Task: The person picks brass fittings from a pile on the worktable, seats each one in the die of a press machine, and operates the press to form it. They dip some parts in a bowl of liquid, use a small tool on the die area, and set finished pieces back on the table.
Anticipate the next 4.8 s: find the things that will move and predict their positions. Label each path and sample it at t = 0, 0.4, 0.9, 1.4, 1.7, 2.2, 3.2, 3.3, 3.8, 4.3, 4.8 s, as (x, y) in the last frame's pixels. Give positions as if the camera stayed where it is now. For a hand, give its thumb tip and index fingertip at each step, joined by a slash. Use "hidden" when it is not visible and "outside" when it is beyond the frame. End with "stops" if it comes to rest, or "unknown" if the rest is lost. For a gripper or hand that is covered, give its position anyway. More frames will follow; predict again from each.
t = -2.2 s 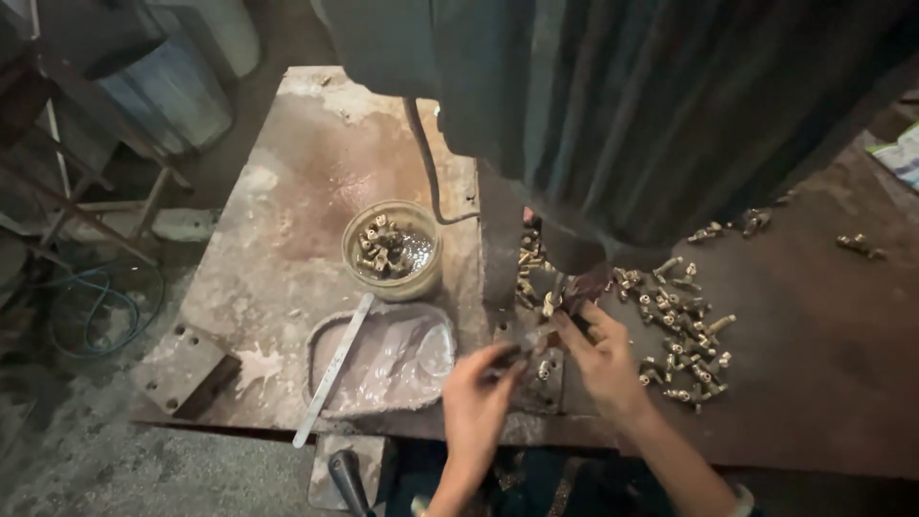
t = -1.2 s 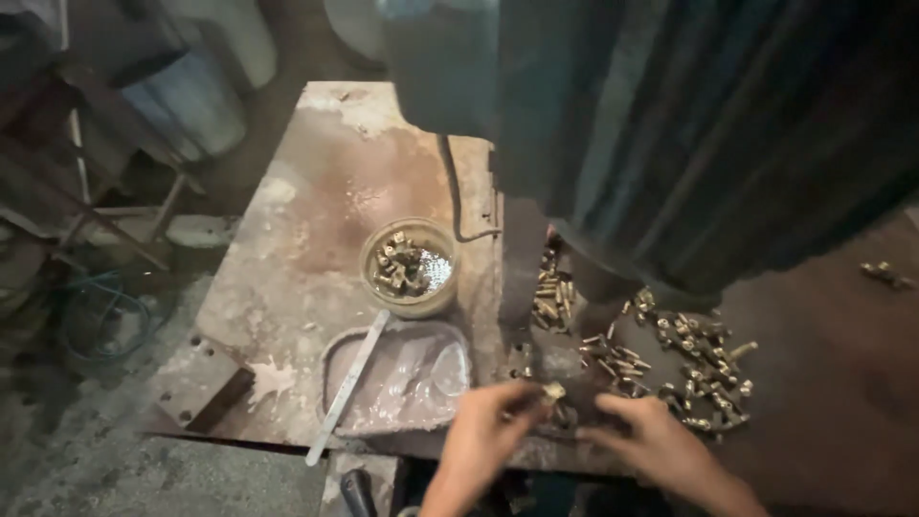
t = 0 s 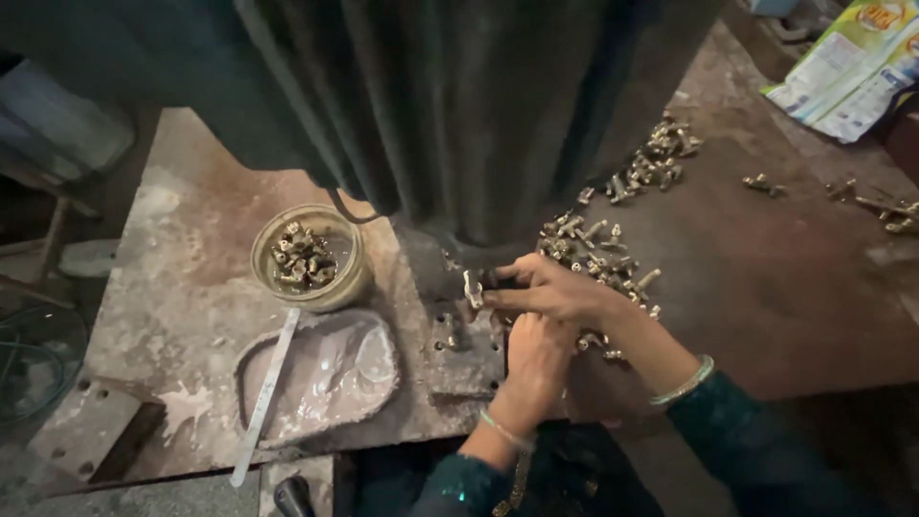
dark rag: (503, 277) (496, 277) (498, 273) (509, 282) (506, 283) (500, 282) (500, 282) (500, 283) (506, 286) (513, 324) (499, 362)
brass valve fitting: (472, 290) (477, 290) (480, 292) (474, 301) (464, 308) (459, 308) (456, 310) (456, 313) (465, 309) (480, 332) hidden
brass valve fitting: hidden (557, 376) (509, 373) (472, 371) (472, 371) (472, 371) (472, 371) (472, 371) (472, 371) (472, 371) (476, 345)
small brass pin: hidden hidden hidden hidden hidden (390, 385) (431, 353) (436, 342) hidden hidden hidden
left hand: (564, 338)/(570, 314) (541, 402)/(539, 375) (473, 400)/(477, 360) (504, 438)/(511, 414) (362, 411)/(368, 388) (381, 399)/(378, 385) (444, 368)/(431, 356) (446, 356)/(431, 343) (433, 377)/(411, 347) (447, 366)/(448, 337) (426, 373)/(410, 340)
right hand: (490, 302)/(476, 301) (490, 300)/(476, 300) (492, 298)/(475, 298) (490, 311)/(478, 299) (488, 317)/(474, 304) (488, 317)/(477, 309) (481, 319)/(469, 306) (480, 319)/(470, 308) (484, 319)/(472, 305) (502, 351)/(493, 344) (509, 384)/(507, 357)

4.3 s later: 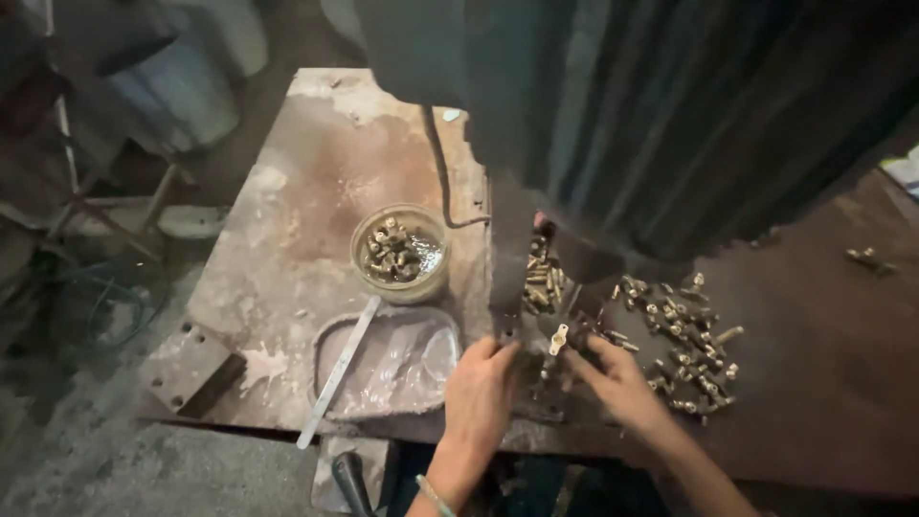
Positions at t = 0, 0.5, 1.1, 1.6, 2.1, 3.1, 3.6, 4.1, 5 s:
dark rag: (586, 339) (567, 373) (610, 308) (592, 297) (586, 301) (588, 294) (584, 297) (588, 301) (601, 301)
brass valve fitting: (544, 373) (555, 349) (569, 316) (561, 299) (560, 303) (560, 305) (554, 304) (556, 310) (561, 312)
brass valve fitting: hidden hidden hidden (615, 383) (570, 361) (540, 377) stops
small brass pin: hidden hidden hidden hidden hidden hidden (481, 382) (491, 387) (509, 397)
left hand: (522, 364)/(528, 337) (502, 367)/(492, 332) (545, 358)/(540, 337) (618, 400)/(611, 372) (548, 416)/(573, 377) (429, 385)/(436, 372) (474, 396)/(471, 385) (526, 409)/(516, 398) (510, 408)/(497, 382)
right hand: (570, 363)/(561, 354) (573, 397)/(576, 370) (577, 333)/(567, 322) (575, 313)/(562, 312) (574, 315)/(560, 314) (566, 325)/(554, 317) (565, 328)/(556, 313) (563, 329)/(551, 318) (570, 329)/(561, 316)

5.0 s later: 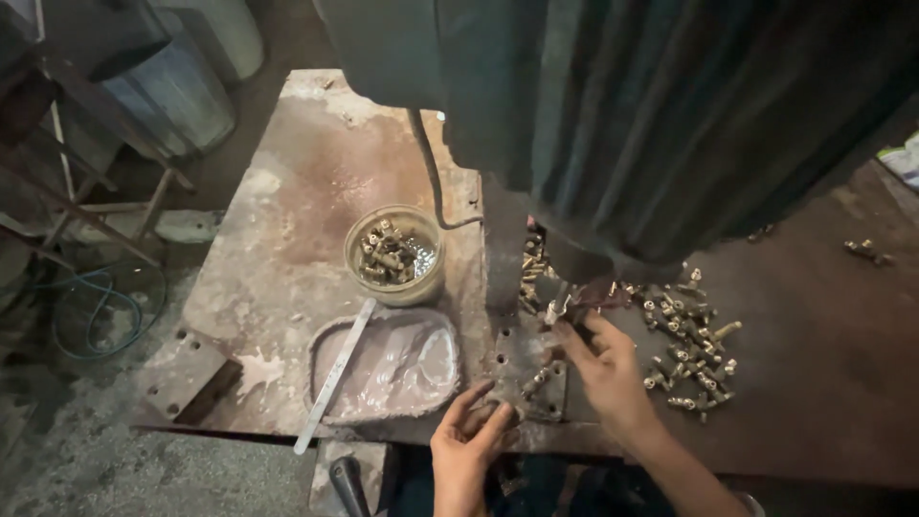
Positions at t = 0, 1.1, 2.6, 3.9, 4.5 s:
dark rag: (592, 300) (580, 338) (587, 295) (573, 286) (587, 296)
brass valve fitting: (551, 313) (550, 346) hidden hidden hidden
brass valve fitting: (538, 379) (538, 379) (552, 303) stops
left hand: (504, 411)/(490, 384) (522, 367)/(526, 332) (638, 382)/(637, 365) (608, 367)/(608, 356) (434, 392)/(441, 375)
right hand: (562, 330)/(552, 316) (569, 363)/(569, 343) (562, 319)/(557, 305) (563, 315)/(544, 301) (567, 323)/(552, 309)

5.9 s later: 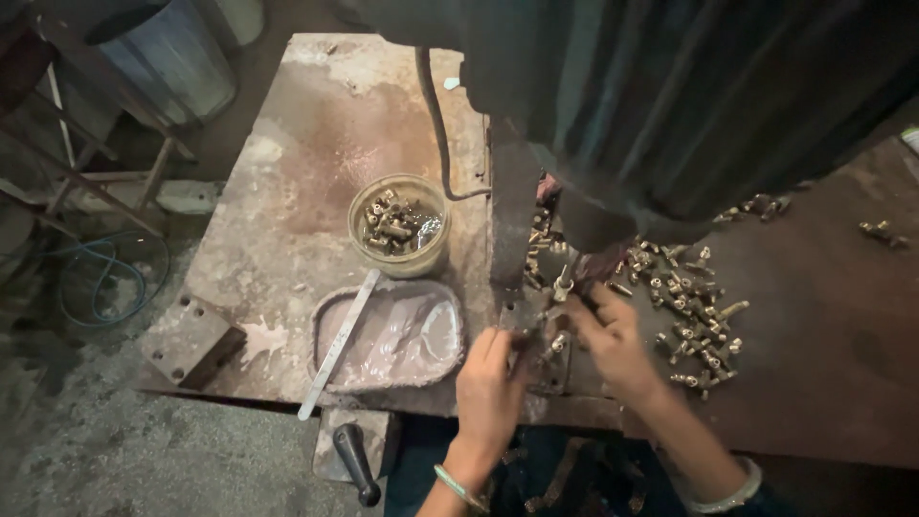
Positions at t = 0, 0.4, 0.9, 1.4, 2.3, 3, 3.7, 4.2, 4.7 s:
dark rag: (596, 273) (601, 271) (597, 270) (579, 364) (592, 336) (596, 272) (592, 273) (591, 261) (593, 254)
brass valve fitting: (561, 287) (564, 285) (558, 273) (552, 352) hidden hidden hidden hidden hidden
brass valve fitting: (556, 345) (556, 345) (556, 345) (556, 345) (562, 347) (574, 283) (578, 279) (582, 273) (579, 270)
brass valve fitting: hidden hidden hidden hidden hidden hidden hidden (589, 328) (548, 351)
small brass pin: (523, 335) (533, 318) hidden hidden hidden hidden hidden hidden hidden
left hand: (531, 354)/(525, 341) (530, 334)/(525, 313) (546, 316)/(530, 278) (544, 364)/(541, 345) (545, 357)/(549, 333) (593, 342)/(596, 317) (556, 384)/(581, 344) (561, 381)/(589, 344) (630, 361)/(634, 344)
right hand: (567, 302)/(554, 289) (573, 300)/(562, 289) (579, 305)/(568, 289) (576, 381)/(567, 359) (565, 351)/(576, 324) (586, 289)/(566, 281) (582, 289)/(562, 280) (585, 283)/(562, 271) (582, 284)/(564, 271)

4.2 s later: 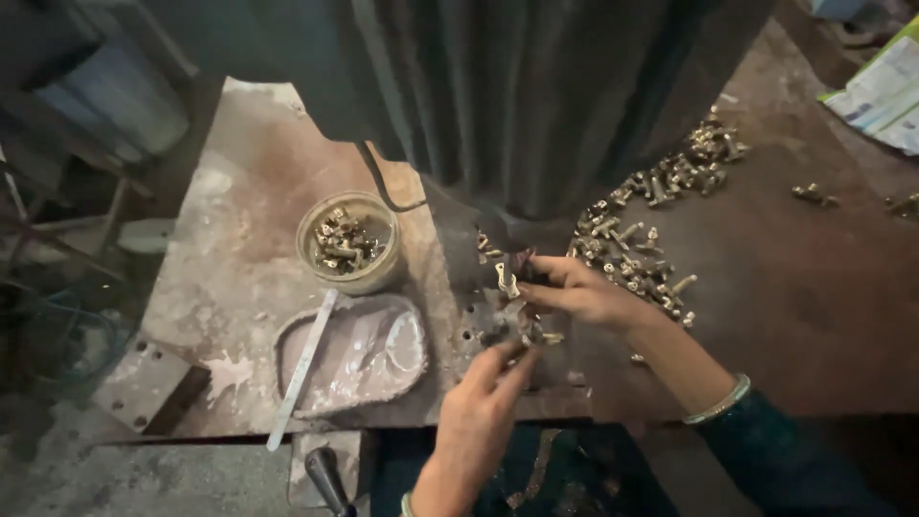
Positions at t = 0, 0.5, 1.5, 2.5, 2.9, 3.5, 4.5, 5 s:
dark rag: (526, 267) (526, 260) (532, 274) (531, 279) (541, 278) (552, 324) (551, 380) (587, 381)
brass valve fitting: (507, 281) (506, 282) (465, 292) (474, 294) (482, 293) (509, 329) hidden hidden
brass valve fitting: (528, 333) (486, 363) stops
small brass pin: hidden hidden (403, 369) (444, 367) (461, 365) hidden hidden hidden
left hand: (509, 389)/(530, 349) (583, 358)/(586, 340) (400, 378)/(400, 367) (481, 353)/(481, 328) (469, 377)/(458, 354) (476, 346)/(481, 312) (499, 274)/(504, 278) (482, 356)/(474, 333)
right hand: (522, 289)/(500, 280) (520, 290)/(503, 280) (513, 303)/(503, 299) (512, 307)/(503, 299) (516, 311)/(506, 301) (537, 336)/(526, 319) (548, 411)/(547, 391) (574, 394)/(576, 376)

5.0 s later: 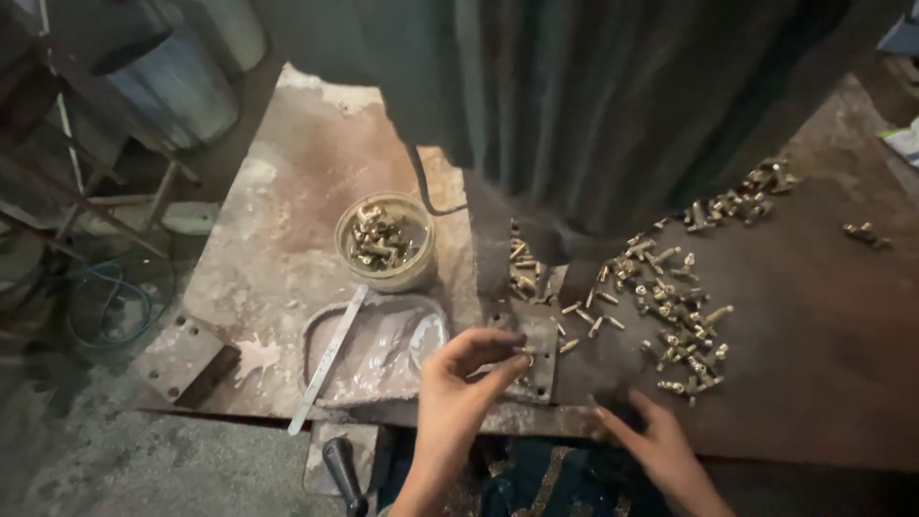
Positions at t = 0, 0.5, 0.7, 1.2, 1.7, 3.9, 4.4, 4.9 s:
dark rag: (617, 406) (607, 417) (623, 424) (631, 424) (625, 429) outside outside outside
small brass pin: (527, 350) (539, 368) (509, 345) hidden hidden hidden hidden hidden
left hand: (524, 363)/(518, 340) (525, 384)/(519, 362) (498, 367)/(491, 336) (377, 239)/(373, 218) (382, 262)/(392, 225) unknown
right hand: (603, 417)/(606, 399) (592, 425)/(588, 418) (612, 433)/(606, 417) (614, 429)/(624, 412) (609, 434)/(614, 414) (890, 428)/outside (918, 349)/outside (903, 349)/outside

